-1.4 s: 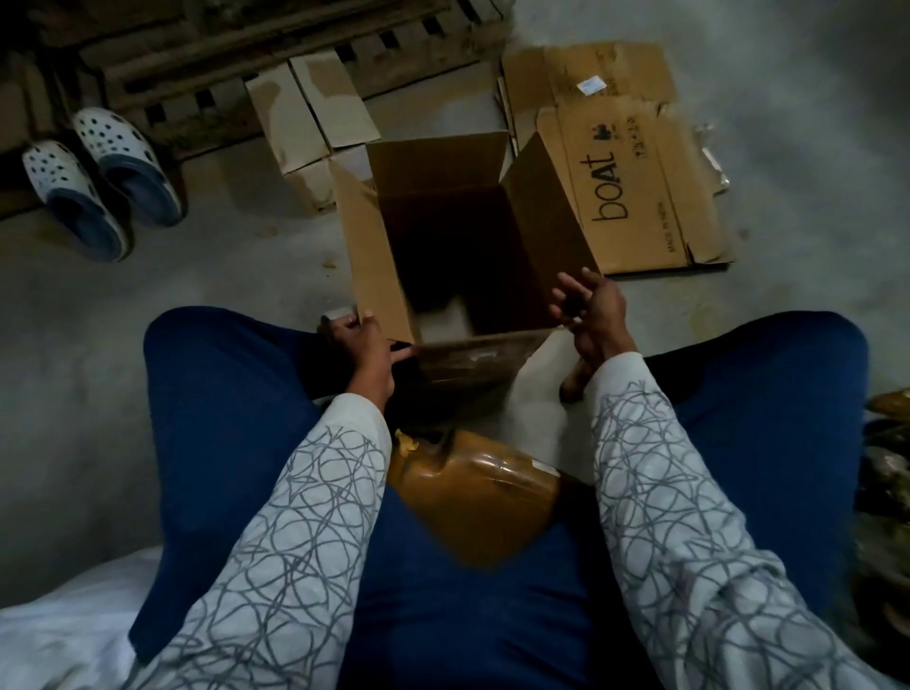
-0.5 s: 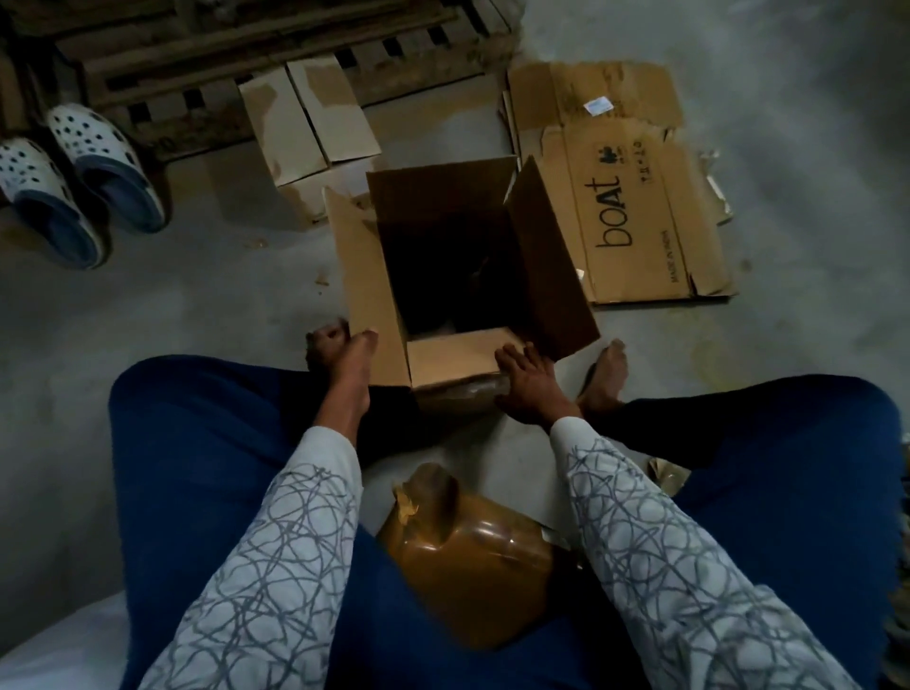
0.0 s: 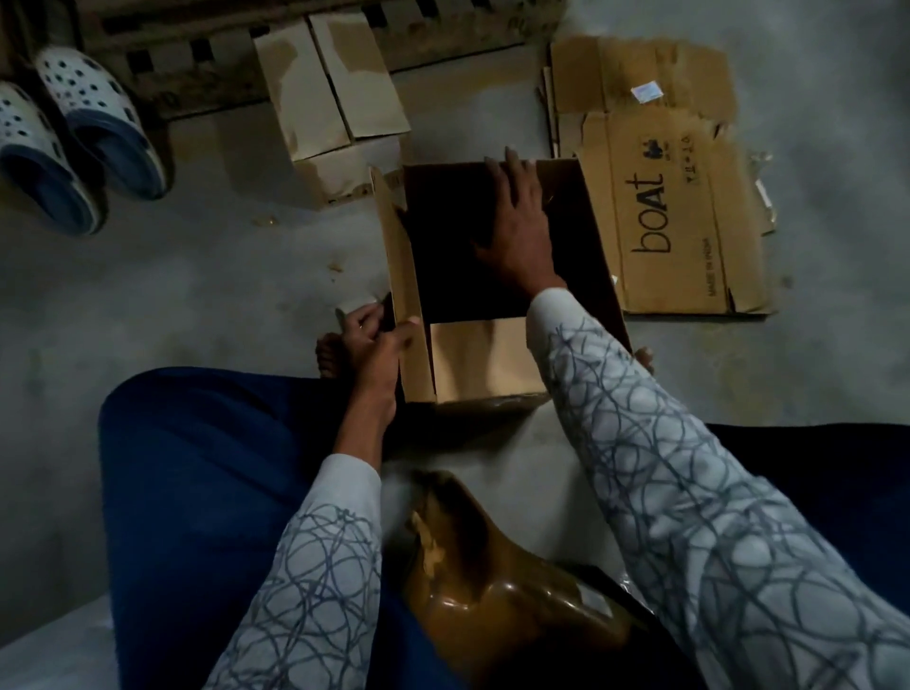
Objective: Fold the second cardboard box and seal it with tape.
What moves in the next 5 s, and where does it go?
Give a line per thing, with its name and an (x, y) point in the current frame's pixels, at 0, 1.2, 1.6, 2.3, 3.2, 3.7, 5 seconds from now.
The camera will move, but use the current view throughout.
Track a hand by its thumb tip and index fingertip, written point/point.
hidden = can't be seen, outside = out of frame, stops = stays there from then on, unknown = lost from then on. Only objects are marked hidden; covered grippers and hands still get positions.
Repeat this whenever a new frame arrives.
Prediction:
brown cardboard box: (491, 292) (508, 332) (516, 334) (516, 334) (493, 306) (496, 315) (495, 300)
roll of clear tape: (358, 316) (438, 336) (490, 404) (531, 444) (489, 308) (504, 318) (506, 425)
left hand: (415, 328)/(384, 314) (470, 372)/(469, 364) (503, 381)/(494, 366) (487, 278)/(487, 266) (473, 187)/(447, 197) (481, 208)/(473, 236) (483, 422)/(511, 381)
right hand: (467, 241)/(492, 163) (531, 398)/(539, 375) (499, 423)/(526, 370) (550, 396)/(536, 395) (502, 264)/(517, 277) (503, 269)/(525, 285) (522, 399)/(516, 404)

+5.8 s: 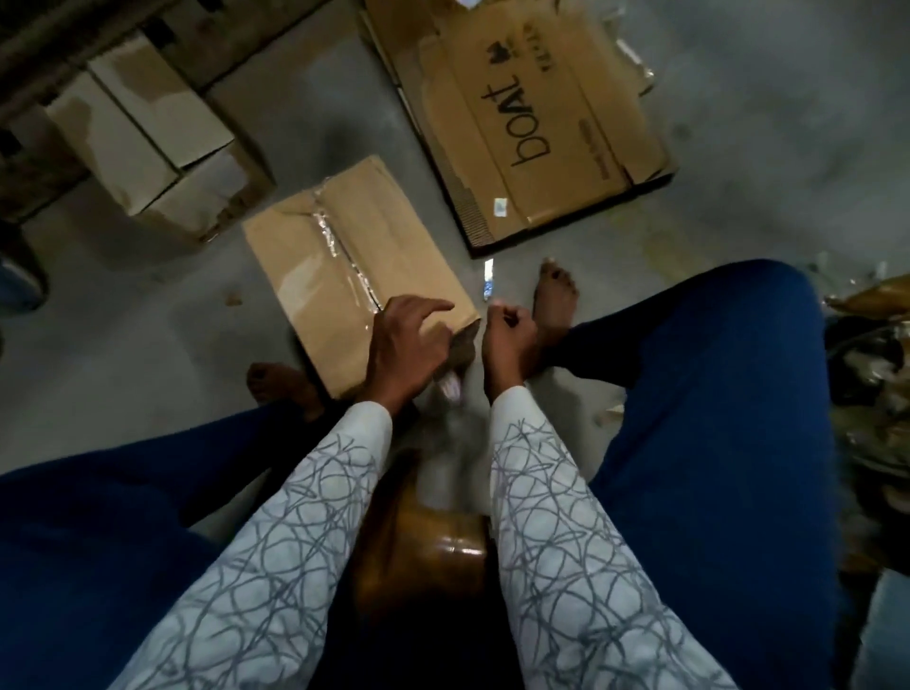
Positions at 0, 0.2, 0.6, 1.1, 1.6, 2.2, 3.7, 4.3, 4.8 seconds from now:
brown cardboard box: (358, 277) (349, 268) (357, 275) (357, 275) (357, 275) (357, 275) (357, 275) (357, 275) (380, 293)
roll of clear tape: (451, 384) (451, 384) (451, 384) (464, 369) (435, 391) (446, 410) (277, 390) (314, 387) (266, 176)
small blue-handled blade: (488, 279) (488, 279) (490, 283) (498, 248) (466, 298) (432, 339) (441, 331) (398, 217) (398, 217)
left hand: (444, 327)/(449, 309) (493, 273)/(485, 250) (498, 295)/(502, 266) (460, 349)/(471, 357) (438, 386)/(406, 391) (417, 388)/(425, 394) (308, 407)/(288, 399) (296, 375)/(285, 370) (241, 161)/(256, 168)
right hand: (497, 304)/(491, 313) (506, 268)/(504, 275) (568, 263)/(580, 250) (486, 252)/(489, 267) (464, 326)/(476, 319) (424, 358)/(426, 347) (425, 354)/(434, 345) (395, 392)/(410, 392) (401, 365)/(427, 352)

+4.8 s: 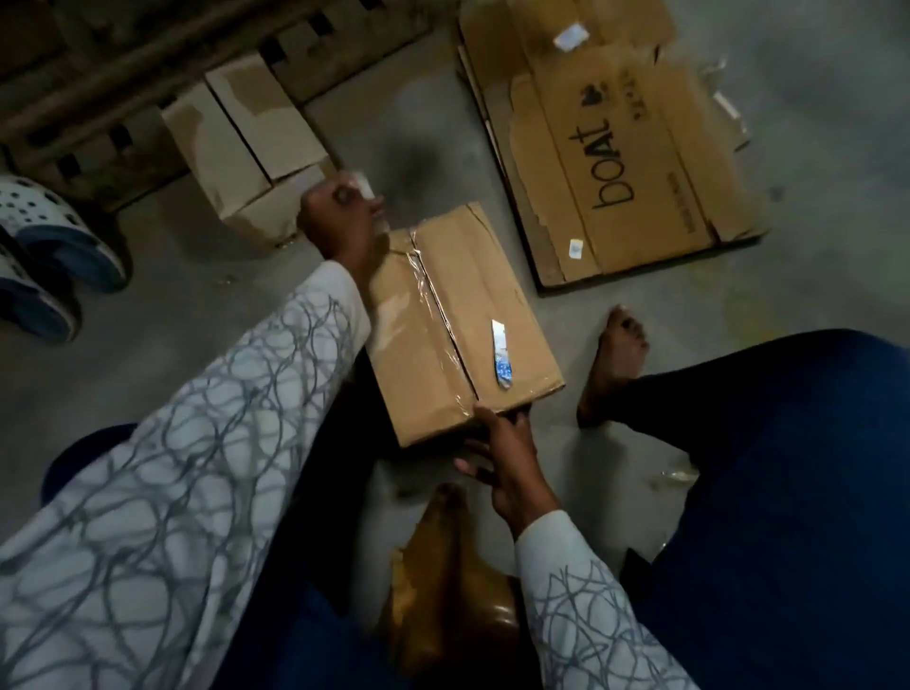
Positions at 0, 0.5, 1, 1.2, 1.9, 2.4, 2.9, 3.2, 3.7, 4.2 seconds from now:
brown cardboard box: (452, 324) (446, 287) (455, 331) (457, 326) (467, 322) stops
roll of clear tape: (364, 199) (351, 190) (352, 376) (342, 365) (379, 437) (392, 542) (383, 467) (381, 437) (385, 440) (396, 482)
left hand: (348, 185)/(361, 192) (341, 195)/(349, 187) (347, 372)/(358, 371) (331, 355)/(333, 354) (348, 392)/(353, 382) (274, 354)/(276, 349) (321, 295)/(321, 295) (326, 289)/(326, 292) (335, 287)/(344, 299) (347, 296)/(357, 289)
right hand: (474, 407)/(498, 395) (485, 327)/(529, 315) (509, 312)/(554, 285) (524, 329)/(578, 295) (368, 470)/(393, 403) (375, 498)/(370, 486) (381, 402)/(386, 419) (375, 377)/(384, 397) (369, 387)/(384, 393) (371, 422)/(403, 429)

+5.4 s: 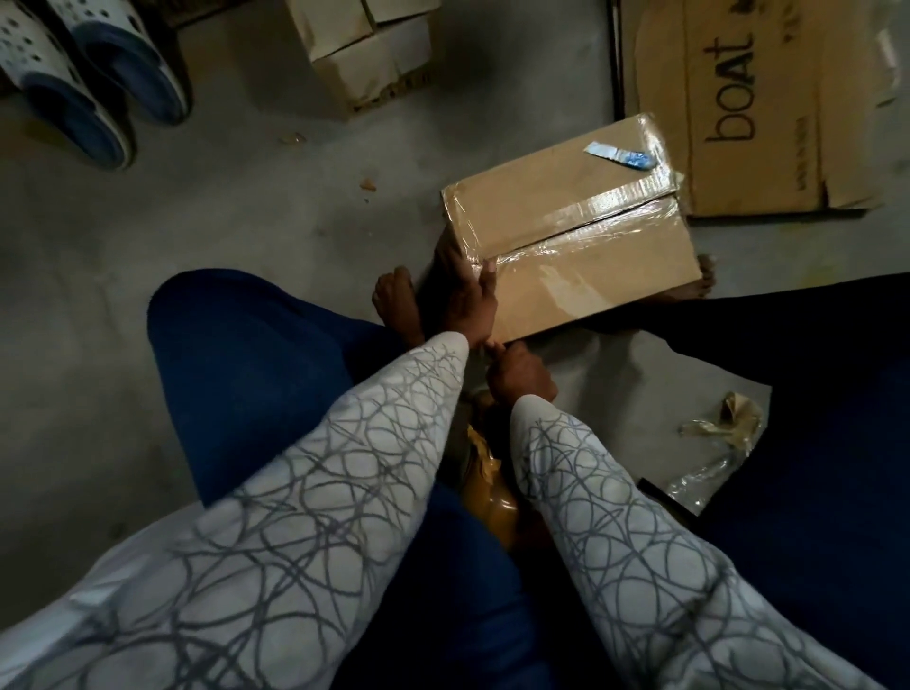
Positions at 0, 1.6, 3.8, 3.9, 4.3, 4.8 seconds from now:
brown cardboard box: (569, 232) (529, 192) hidden (516, 138) stops
roll of clear tape: hidden (500, 342) (483, 316) (485, 317) (473, 328) (488, 324)
small blue-handled blade: (620, 155) (625, 107) hidden (481, 252) (475, 261) (494, 181)
left hand: (492, 246)/(442, 243) (446, 217)/(453, 235) (478, 279)/(453, 285) (480, 263)/(417, 282) (454, 271)/(450, 274) (507, 288)/(491, 293)
right hand: (497, 348)/(509, 357) (629, 130)/(651, 122) unknown

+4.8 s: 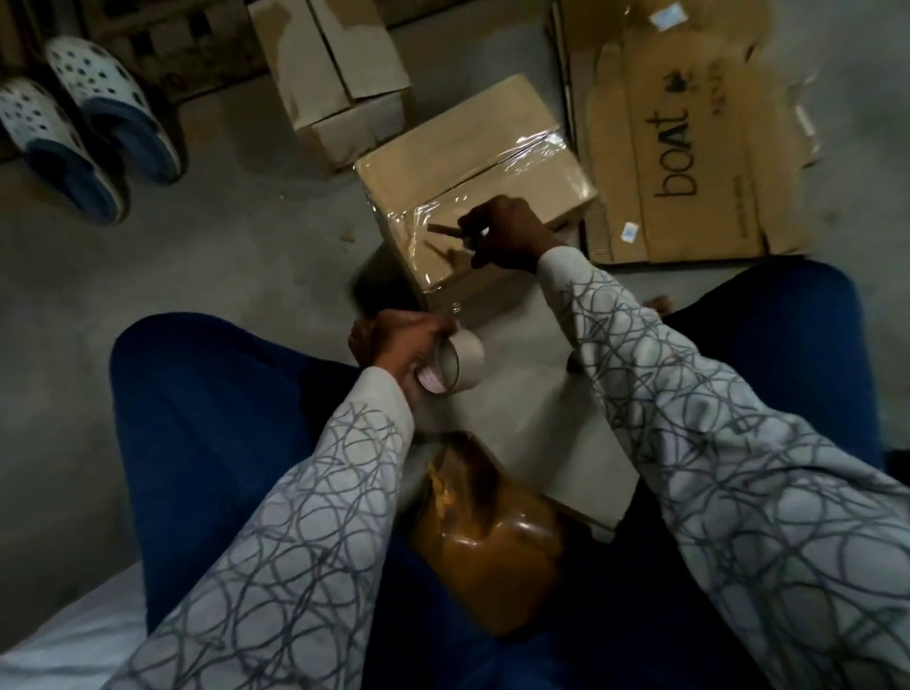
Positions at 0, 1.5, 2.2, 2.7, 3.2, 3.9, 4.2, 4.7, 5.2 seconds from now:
roll of clear tape: (451, 361) (627, 264) (575, 180) hidden hidden hidden hidden (582, 255) (584, 251)
small blue-handled blade: (452, 230) (476, 225) (476, 225) (476, 225) (476, 225) (476, 225) (476, 225) (476, 225) (471, 235)
left hand: (464, 326)/(450, 331) (513, 93)/(517, 94) (527, 58)/(514, 62) (504, 53)/(500, 69) (518, 77)/(519, 96) (536, 86)/(542, 88) (555, 142)/(544, 152) (596, 197)/(582, 206) (452, 212)/(456, 195)
right hand: (476, 245)/(473, 229) (602, 203)/(609, 211) (583, 117)/(594, 136) (575, 120)/(584, 140) (589, 138)/(606, 155) (584, 191)/(584, 207) (582, 196)/(580, 210) (574, 213)/(567, 217) (483, 242)/(496, 237)

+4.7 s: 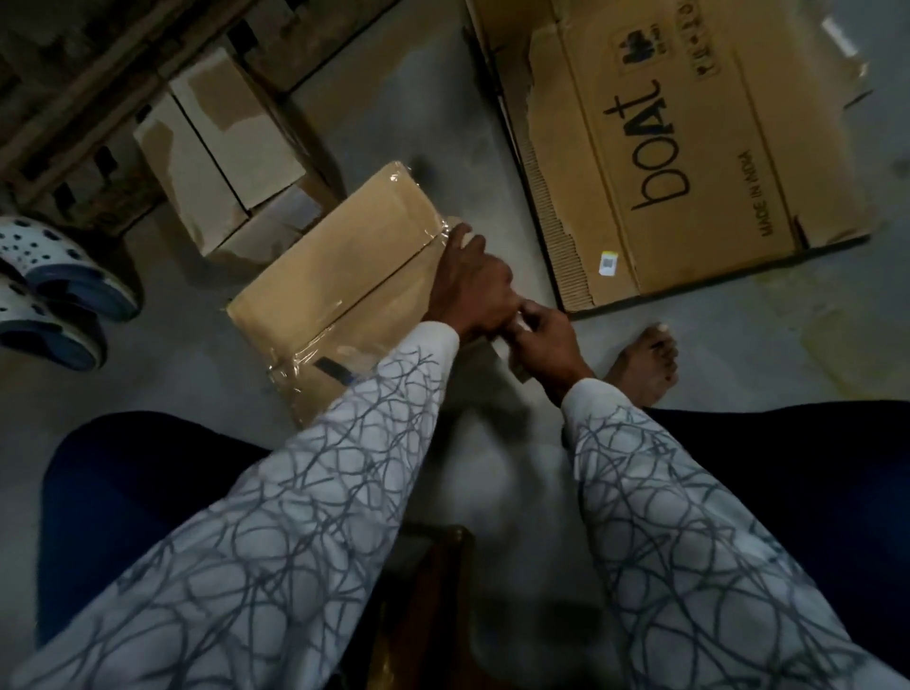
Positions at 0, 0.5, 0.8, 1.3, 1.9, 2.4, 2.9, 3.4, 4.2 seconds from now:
brown cardboard box: (370, 296) (363, 306) (363, 306) (363, 306) (363, 306) (373, 362) (374, 367) (355, 372) (355, 372)
roll of clear tape: (520, 356) (520, 352) (520, 352) (513, 347) (528, 341) (548, 419) (546, 424) (530, 425) (536, 430)
small blue-handled blade: (336, 371) (356, 394) (340, 391) (531, 366) (546, 344) (494, 333) (466, 333) (547, 369) (539, 396)
left hand: (522, 282)/(514, 284) (336, 362)/(335, 342) (318, 419)/(321, 402) (491, 413)/(479, 406) (513, 327)/(505, 326) (522, 393)/(532, 387) (521, 402)/(535, 406) (519, 408)/(522, 410) (521, 404)/(522, 404)
right hand: (494, 314)/(496, 307) (384, 385)/(403, 369) (358, 408)/(381, 378) (520, 381)/(542, 372) (557, 333)/(560, 332) (513, 337)/(509, 334) (479, 328)/(477, 338) (560, 365)/(560, 362) (549, 405)/(553, 388)

